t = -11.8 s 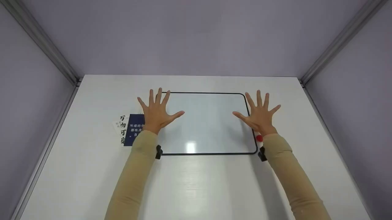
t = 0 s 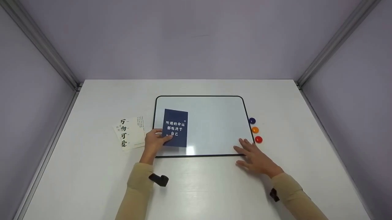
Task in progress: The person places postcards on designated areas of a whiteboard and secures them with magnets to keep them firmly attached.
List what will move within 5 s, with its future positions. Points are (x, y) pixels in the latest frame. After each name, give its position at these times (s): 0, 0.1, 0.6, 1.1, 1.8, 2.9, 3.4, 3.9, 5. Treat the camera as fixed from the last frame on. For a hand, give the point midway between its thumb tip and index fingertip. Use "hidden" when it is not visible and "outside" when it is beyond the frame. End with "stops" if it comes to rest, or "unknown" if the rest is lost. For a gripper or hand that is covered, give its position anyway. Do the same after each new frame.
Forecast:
dark blue postcard with white text: hidden (176, 128) (181, 129) (186, 129) (193, 128) (200, 132) (200, 133) stops

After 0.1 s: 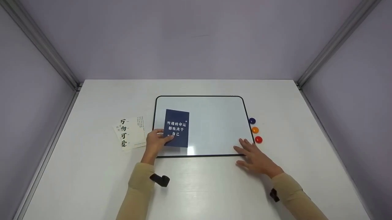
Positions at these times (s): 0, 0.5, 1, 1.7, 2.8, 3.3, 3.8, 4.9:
dark blue postcard with white text: (176, 128) (181, 129) (186, 129) (193, 128) (200, 132) (200, 133) stops
left hand: (170, 133) (176, 133) (180, 133) (187, 133) (195, 137) stops

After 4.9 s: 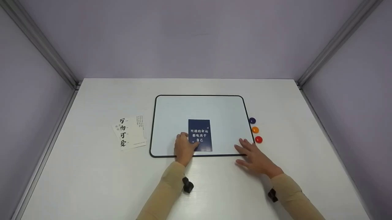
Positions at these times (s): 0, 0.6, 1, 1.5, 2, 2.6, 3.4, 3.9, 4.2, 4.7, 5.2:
left hand: (194, 138) (194, 137) (192, 138) (194, 143) (195, 148) (197, 151) stops
right hand: (236, 152) (235, 150) (238, 149) (242, 145) (247, 142) (251, 137) (253, 130) (253, 126) (254, 123) stops

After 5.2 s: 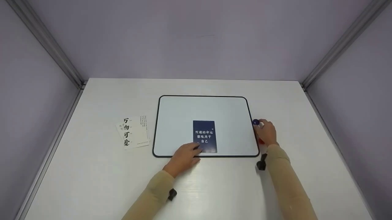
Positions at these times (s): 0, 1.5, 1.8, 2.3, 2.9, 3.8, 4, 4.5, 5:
round dark blue magnet: (255, 122) (255, 122) (255, 122) (256, 122) (252, 120) (236, 120) (233, 120) (227, 121) (223, 121)
right hand: (257, 122) (257, 121) (257, 122) (257, 122) (252, 120) (236, 120) (233, 120) (226, 120) (223, 121)

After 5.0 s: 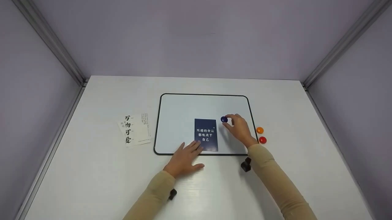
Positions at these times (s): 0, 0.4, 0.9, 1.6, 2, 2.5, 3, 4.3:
round dark blue magnet: (224, 119) (220, 120) (216, 120) (211, 120) stops
right hand: (224, 119) (220, 119) (217, 120) (212, 119) stops

